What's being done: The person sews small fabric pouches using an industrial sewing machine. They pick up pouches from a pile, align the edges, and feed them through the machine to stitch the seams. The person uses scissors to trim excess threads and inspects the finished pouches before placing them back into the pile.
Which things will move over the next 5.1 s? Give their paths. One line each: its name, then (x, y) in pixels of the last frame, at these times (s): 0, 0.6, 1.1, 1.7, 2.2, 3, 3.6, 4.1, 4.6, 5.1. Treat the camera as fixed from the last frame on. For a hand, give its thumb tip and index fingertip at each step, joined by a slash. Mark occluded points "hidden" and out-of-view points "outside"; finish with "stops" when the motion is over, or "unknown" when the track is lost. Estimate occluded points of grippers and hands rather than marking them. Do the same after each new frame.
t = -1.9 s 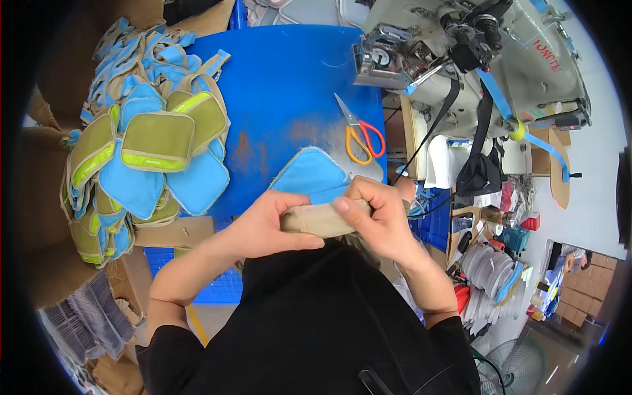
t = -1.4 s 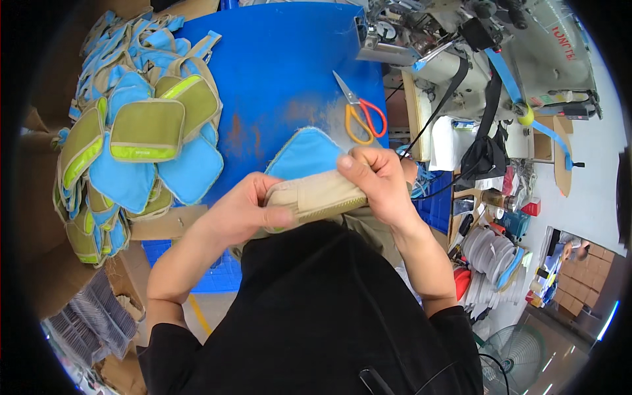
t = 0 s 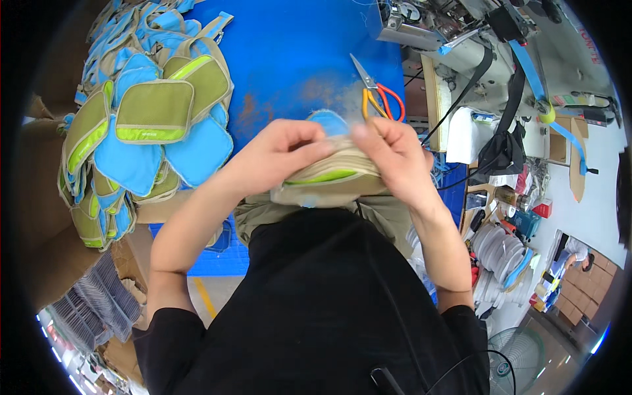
assembled green, beige and blue pouch: (328, 178) (352, 176) (365, 168) (331, 160) outside outside stops
scissors with red and yellow handles: (375, 93) (375, 93) (375, 93) (375, 93) (375, 93) (375, 93) (371, 116) (431, 134) (428, 109) (389, 96)
left hand: (327, 144)/(327, 156) (289, 153)/(313, 155) (297, 137)/(324, 134) (262, 133)/(273, 117) (304, 25)/(285, 5) (375, 23)/outside (395, 24)/(367, 2) (385, 25)/(376, 15) (378, 22)/(370, 18) (381, 16)/(375, 14)
right hand: (355, 126)/(365, 155) (422, 127)/(399, 129) (405, 125)/(384, 124) (390, 144)/(394, 140) (457, 75)/(434, 74) (403, 74)/(393, 82) (371, 131)/(379, 99) (428, 169)/(416, 100) (436, 127)/(405, 78) (374, 113)/(389, 66)

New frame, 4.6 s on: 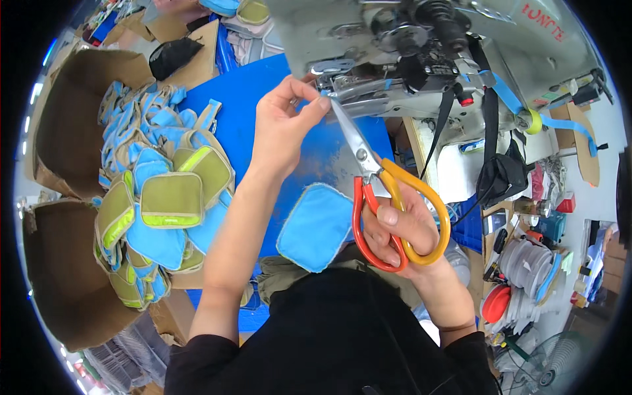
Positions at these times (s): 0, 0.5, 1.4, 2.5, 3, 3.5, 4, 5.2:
scissors with red and yellow handles: (380, 188) (345, 181) (367, 176) stops
green pouch panel with blue backing: (315, 227) (315, 227) (308, 217) (280, 205) (269, 232) stops
blue and beige zippered fabric loop: hidden hidden hidden (148, 128) (199, 199) (279, 218) (263, 213) (287, 224)
left hand: (327, 103)/(319, 102) (325, 99)/(321, 97) (291, 248)/(294, 236) (132, 126)/(127, 127) (189, 219)/(191, 222) (241, 162)/(268, 154) (190, 157)/(200, 143) (238, 200)/(249, 181)
right hand: (377, 214)/(358, 158) (328, 207)/(343, 149) (355, 227)/(335, 217) (309, 201)/(308, 191) (284, 196)/(272, 193) (299, 274)/(296, 239) (329, 268)/(329, 261) (314, 240)/(315, 235)

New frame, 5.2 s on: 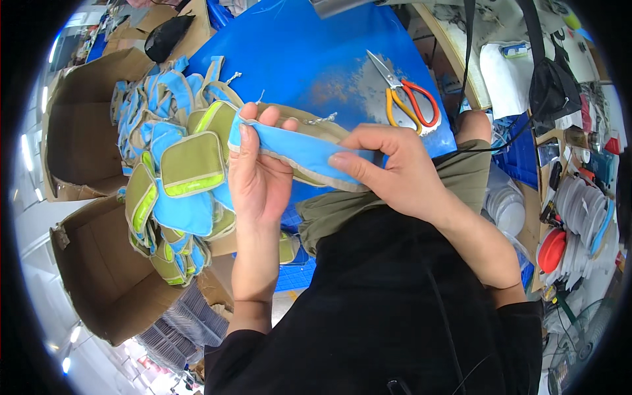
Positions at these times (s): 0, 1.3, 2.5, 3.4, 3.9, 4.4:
green pouch panel with blue backing: (308, 178) (308, 178) (291, 145) (299, 102) (323, 122) (317, 121)
blue and beige zippered fabric loop: (301, 150) (290, 143) (346, 223) (328, 171) (313, 168) (309, 164)
left hand: (237, 134)/(247, 110) (304, 145)/(252, 100) (299, 166)/(293, 172) (303, 129)/(328, 132) (287, 148)/(272, 141) (279, 139)/(264, 142)
right hand: (337, 165)/(340, 161) (331, 159)/(333, 155) (393, 261)/(386, 258) (346, 155)/(341, 142) (350, 157)/(358, 143) (349, 153)/(358, 142)

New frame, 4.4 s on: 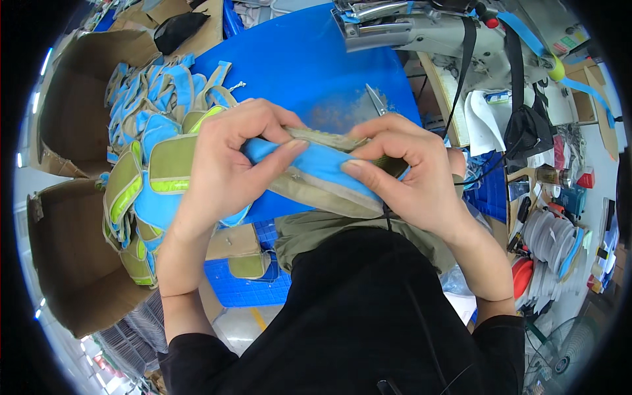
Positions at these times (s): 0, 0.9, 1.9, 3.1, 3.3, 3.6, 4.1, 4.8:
green pouch panel with blue backing: (331, 139) (323, 154) (400, 185) (366, 106) (362, 104) (365, 108) (357, 78) hidden
blue and beige zippered fabric loop: (318, 175) (316, 188) (315, 144) (319, 76) (331, 65) (334, 61) (330, 43) (336, 63)
left hand: (294, 150)/(282, 149) (290, 166)/(268, 167) (311, 90)/(299, 77) outside (331, 26)/(307, 34) (357, 39)/(331, 47) (324, 59)/(322, 62) (355, 51)/(356, 56)
right hand: (354, 170)/(362, 162) (353, 169)/(381, 173) (364, 142)/(339, 118) (361, 50)/(343, 42) (363, 60)/(346, 53) (370, 66)/(353, 59) (358, 66)/(353, 58) (358, 91)/(361, 75)

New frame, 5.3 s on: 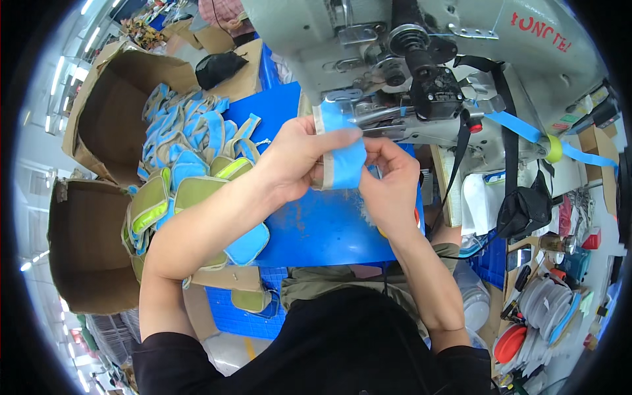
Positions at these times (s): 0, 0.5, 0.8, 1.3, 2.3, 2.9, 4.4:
green pouch panel with blue backing: hidden (348, 141) hidden hidden hidden (355, 168) hidden
blue and beige zippered fabric loop: (340, 146) (327, 147) (334, 148) (329, 142) (337, 152) (331, 163) (336, 154)
left hand: (355, 136)/(355, 136) (332, 133)/(339, 128) (347, 145)/(347, 132) (339, 130)/(342, 125) (350, 136)/(349, 123) (336, 141)/(344, 138) (349, 128)/(352, 132)
right hand: (349, 161)/(353, 149) (341, 160)/(355, 148) (341, 162)/(354, 151) (342, 152)/(355, 141) (351, 160)/(354, 145) (351, 180)/(354, 158) (353, 159)/(351, 140)

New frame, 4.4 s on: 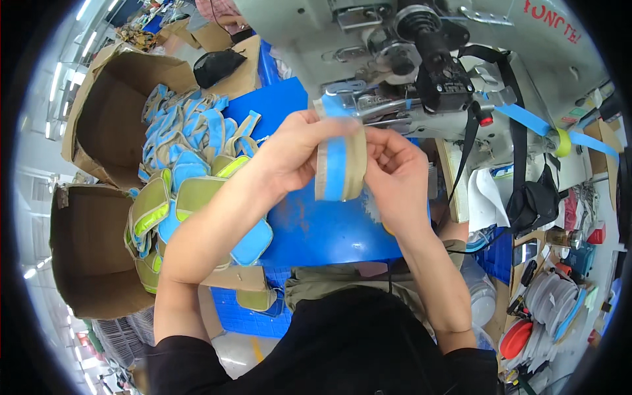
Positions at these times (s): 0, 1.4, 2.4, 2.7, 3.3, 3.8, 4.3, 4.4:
green pouch panel with blue backing: hidden (350, 149) (350, 134) (350, 130) hidden hidden hidden hidden
blue and beige zippered fabric loop: (339, 150) (310, 152) (337, 146) (326, 147) (335, 149) (334, 158) (336, 163) (337, 164)
left hand: (352, 123)/(355, 127) (334, 133)/(318, 116) (314, 125)/(330, 122) (324, 116)/(339, 120) (350, 139)/(349, 124) (341, 130)/(343, 121) (348, 136)/(343, 110) (351, 136)/(344, 111)
right hand: (357, 155)/(354, 135) (346, 149)/(349, 136) (355, 135)/(362, 126) (346, 147)/(357, 139) (341, 158)/(354, 143) (345, 154)/(354, 136) (348, 159)/(354, 137) (352, 161)/(354, 140)

